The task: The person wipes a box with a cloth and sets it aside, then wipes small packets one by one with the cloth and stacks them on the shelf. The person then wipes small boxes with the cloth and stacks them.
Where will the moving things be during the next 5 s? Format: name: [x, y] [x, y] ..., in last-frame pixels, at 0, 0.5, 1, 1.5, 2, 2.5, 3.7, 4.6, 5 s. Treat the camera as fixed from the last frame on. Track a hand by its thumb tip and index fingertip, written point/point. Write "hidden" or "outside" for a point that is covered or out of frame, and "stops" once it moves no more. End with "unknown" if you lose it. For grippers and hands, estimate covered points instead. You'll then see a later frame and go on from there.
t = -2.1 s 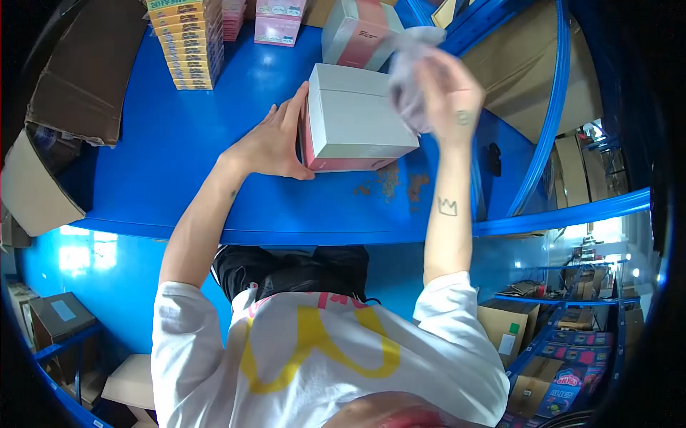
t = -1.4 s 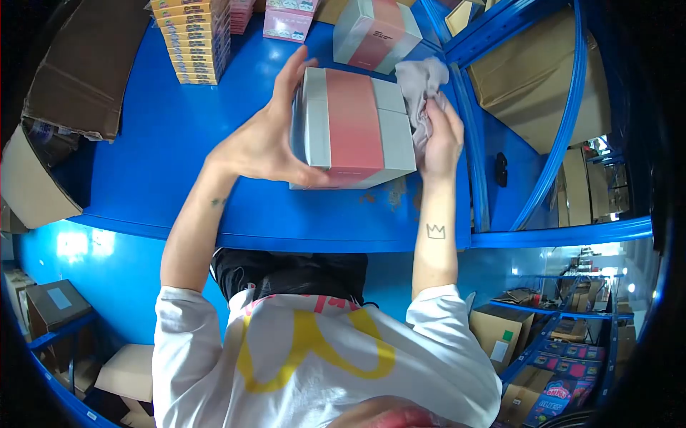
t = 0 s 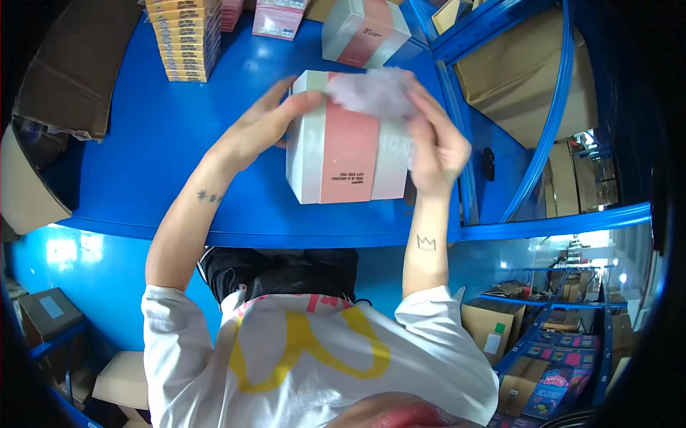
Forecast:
white box with pink band: [348, 137] [335, 140] [351, 146] [352, 128] [341, 127] [346, 108] [312, 138] [460, 34] outside
pale lilac cloth: [373, 93] [361, 125] [429, 172] [369, 74] [401, 149] [429, 99] hidden [333, 156] [333, 156]
left hand: [331, 131]/[306, 77] [315, 183]/[310, 68] [318, 197]/[325, 86] [316, 110]/[305, 71] [321, 142]/[301, 58] [328, 157]/[308, 58] [263, 81]/[265, 68] [302, 94]/[311, 99] [307, 108]/[307, 113]
right hand: [409, 116]/[407, 87] [338, 177]/[319, 154] [415, 205]/[425, 181] [392, 91]/[391, 60] [429, 170]/[429, 179] [430, 134]/[419, 109] [347, 158]/[343, 119] [476, 79]/[463, 58] [417, 14]/[428, 7]

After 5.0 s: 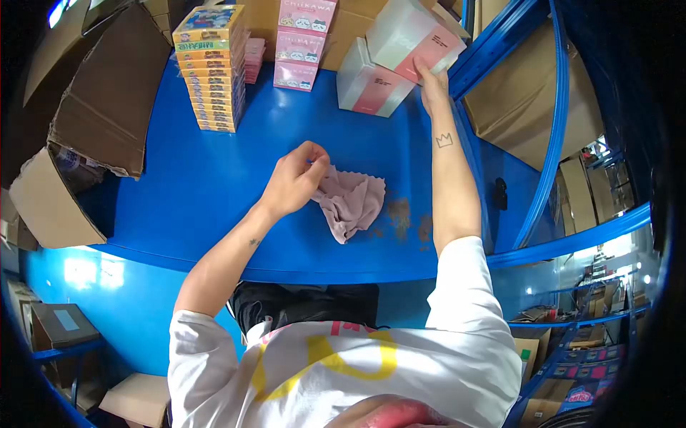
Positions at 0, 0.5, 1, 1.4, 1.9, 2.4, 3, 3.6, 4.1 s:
white box with pink band: [415, 39] [402, 36] [408, 41] [409, 44] [414, 53] stops
left hand: [326, 160]/[326, 163] [326, 163]/[326, 165] [329, 164]/[327, 165] [332, 169]/[329, 168] [315, 157]/[314, 147] [304, 150]/[304, 135] [161, 101]/[177, 98] [199, 91]/[208, 84] [199, 92]/[211, 87]
right hand: [418, 60]/[427, 51] [404, 55]/[413, 51] [403, 63]/[413, 56] [396, 70]/[406, 63] [401, 108]/[408, 107] [398, 131]/[398, 123] [380, 131]/[379, 124] [353, 138]/[348, 127] [269, 128]/[280, 108]

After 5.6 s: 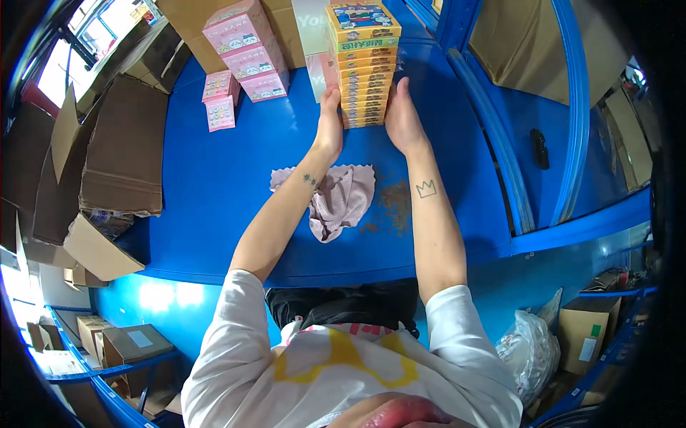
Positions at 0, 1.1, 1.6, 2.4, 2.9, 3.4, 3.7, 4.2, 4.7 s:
pale lilac cloth: [338, 198] [338, 198] [338, 198] [338, 198] [338, 198] [338, 198] [338, 198] [338, 198] [323, 197]
left hand: [333, 87]/[348, 84] [332, 7]/[360, 21] [331, 25]/[323, 32] [364, 46]/[365, 17] [269, 112]/[253, 80] [224, 161]/[212, 142] [220, 167]/[208, 149] [220, 173]/[209, 155] [225, 137]/[202, 126]
right hand: [397, 79]/[367, 68] [400, 18]/[368, 21] [410, 44]/[400, 43] [341, 112]/[400, 91] [323, 55]/[341, 9] [328, 57]/[345, 17] [329, 84]/[350, 47] [324, 109]/[337, 65] [316, 173]/[311, 171]

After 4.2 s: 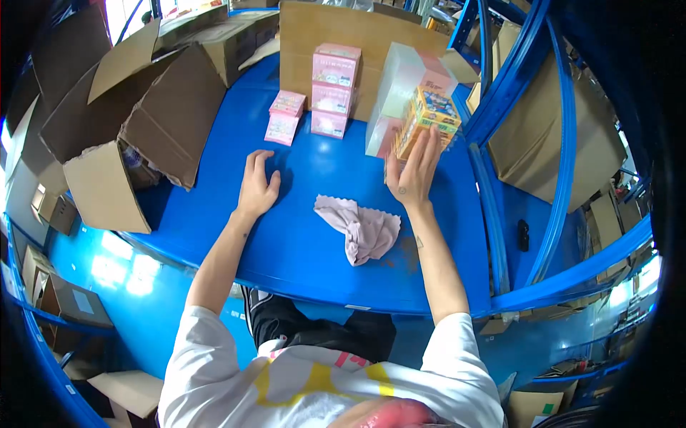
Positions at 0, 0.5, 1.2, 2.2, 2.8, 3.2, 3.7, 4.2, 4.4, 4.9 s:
pale lilac cloth: [362, 228] [351, 228] [346, 227] [314, 176] [327, 181] [303, 161] [318, 165] [296, 179] [309, 158] [326, 150]
small pink packet: [281, 128] [281, 128] [293, 153] hidden [291, 156] [307, 186] [310, 184] [293, 155] [299, 174] [304, 167]
left hand: [275, 176]/[272, 156] [284, 148]/[267, 129] [281, 148]/[300, 143] [301, 173]/[321, 168] [279, 144]/[301, 136] [293, 165]/[316, 157] [297, 166]/[319, 160] [276, 147]/[302, 139] [275, 151]/[306, 142] [284, 154]/[308, 146]
right hand: [389, 159]/[415, 133] [363, 205]/[361, 202] [343, 238]/[342, 218] [304, 187]/[304, 157] [329, 174]/[335, 156] [317, 178]/[314, 161] [335, 168]/[328, 145] [311, 190]/[305, 166] [320, 178]/[315, 158] [335, 167]/[336, 146]

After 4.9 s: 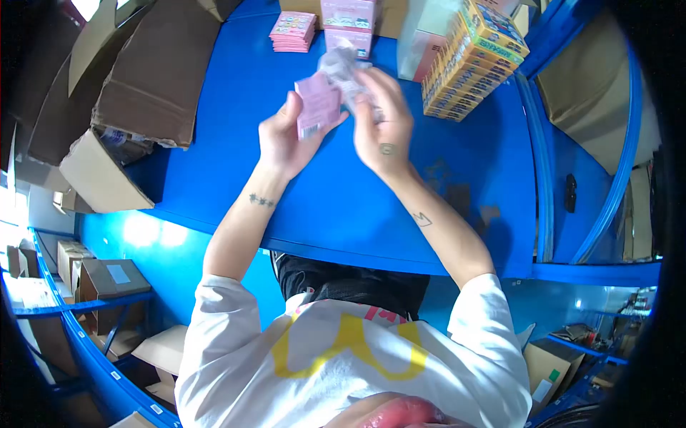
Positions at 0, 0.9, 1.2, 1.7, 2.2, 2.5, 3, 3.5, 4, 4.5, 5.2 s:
pale lilac cloth: [346, 77] [343, 140] [343, 139] [322, 106] [385, 90] [336, 96] [377, 123] [376, 132] [376, 141] [374, 133] [416, 113]
small pink packet: [317, 104] [317, 113] [315, 112] [333, 121] [315, 104] [315, 105] [314, 106] [263, 105] [262, 101] [255, 107] [255, 107]
small pink packet: [294, 25] [294, 25] [294, 25] [294, 25] [294, 25] [294, 25] [294, 25] [294, 25] [294, 25] [298, 26] [348, 101]
left hand: [285, 91]/[319, 76] [265, 102]/[315, 77] [261, 104]/[313, 76] [284, 107]/[329, 94] [297, 94]/[315, 99] [301, 100]/[337, 94] [296, 99]/[298, 93] [258, 105]/[236, 97] [274, 97]/[246, 84] [309, 30]/[281, 29] [324, 83]/[362, 74]
right hand: [360, 102]/[358, 73] [347, 118]/[332, 92] [347, 117]/[336, 97] [335, 128]/[331, 101] [396, 76]/[396, 52] [336, 122]/[328, 92] [384, 110]/[375, 100] [386, 121]/[374, 109] [384, 136]/[374, 123] [378, 137]/[372, 123] [416, 113]/[427, 90]

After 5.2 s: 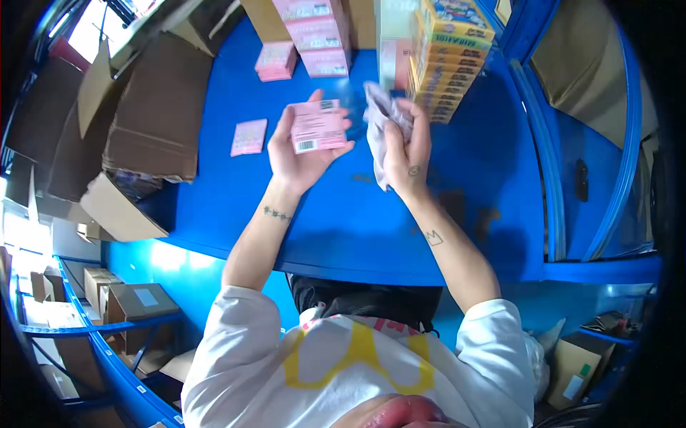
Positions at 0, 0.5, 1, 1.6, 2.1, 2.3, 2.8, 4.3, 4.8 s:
pale lilac cloth: [384, 126] [328, 113] [322, 129] [371, 112] [317, 128] [353, 101] [378, 124] [341, 148] [339, 147]
small pink packet: [317, 125] [325, 142] [328, 147] [336, 125] [351, 128] [349, 134] [345, 136] [252, 129] [247, 134]
left hand: [291, 112]/[328, 97] [295, 124]/[328, 111] [302, 129]/[333, 114] [320, 130]/[338, 126] [325, 133]/[346, 124] [332, 131]/[352, 124] [332, 135]/[333, 128] [263, 136]/[240, 124] [252, 145]/[220, 132]
right hand: [385, 126]/[392, 100] [333, 164]/[315, 138] [327, 176]/[312, 148] [386, 131]/[383, 100] [344, 158]/[327, 132] [355, 145]/[351, 117] [390, 129]/[383, 111] [352, 150]/[339, 132] [353, 151]/[338, 133]

